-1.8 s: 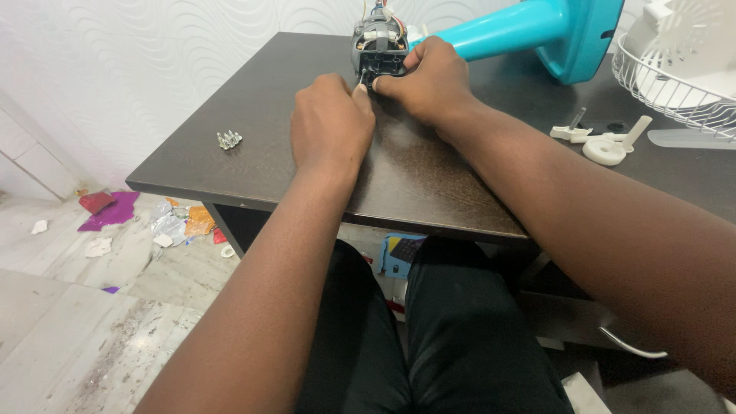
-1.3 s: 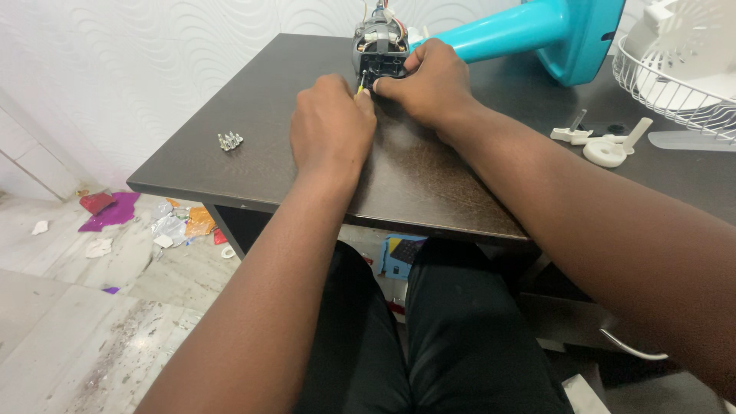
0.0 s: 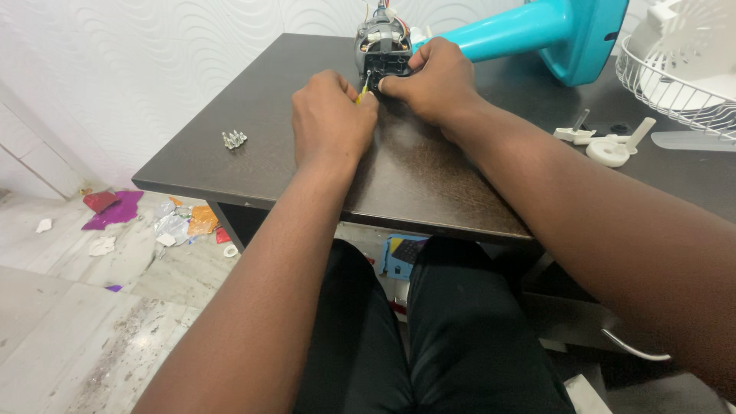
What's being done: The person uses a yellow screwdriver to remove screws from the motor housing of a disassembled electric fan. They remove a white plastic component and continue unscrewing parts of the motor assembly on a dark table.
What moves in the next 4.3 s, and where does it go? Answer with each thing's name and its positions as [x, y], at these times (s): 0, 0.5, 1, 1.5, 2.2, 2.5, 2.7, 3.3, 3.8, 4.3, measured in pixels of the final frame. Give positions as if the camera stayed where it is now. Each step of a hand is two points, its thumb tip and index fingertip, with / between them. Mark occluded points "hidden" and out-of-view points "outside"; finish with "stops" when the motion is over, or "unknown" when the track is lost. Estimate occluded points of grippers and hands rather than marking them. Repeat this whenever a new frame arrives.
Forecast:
left hand: [370, 99]/[353, 105] [370, 94]/[353, 107] [367, 93]/[355, 111] [358, 89]/[352, 109] [365, 94]/[353, 110] [369, 98]/[350, 105] [365, 97]/[346, 99] stops

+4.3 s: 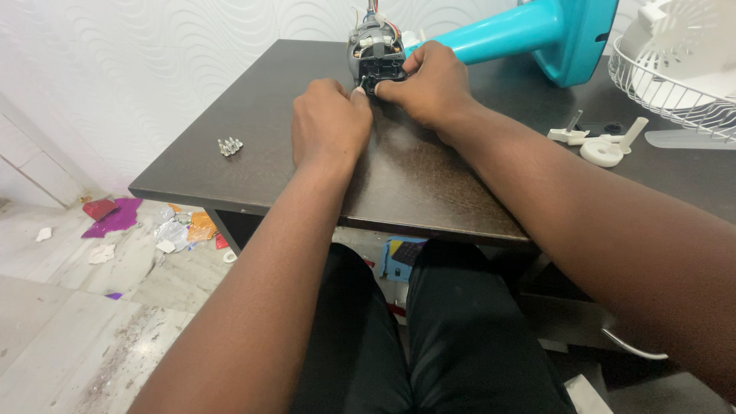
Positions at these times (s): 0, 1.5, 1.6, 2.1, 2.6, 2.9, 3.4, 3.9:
left hand: [359, 93]/[347, 104] [365, 91]/[351, 103] [372, 99]/[351, 102] [369, 100]/[355, 103] [369, 101]/[354, 108] [370, 104]/[355, 106] [371, 101]/[356, 106] [362, 91]/[348, 104]

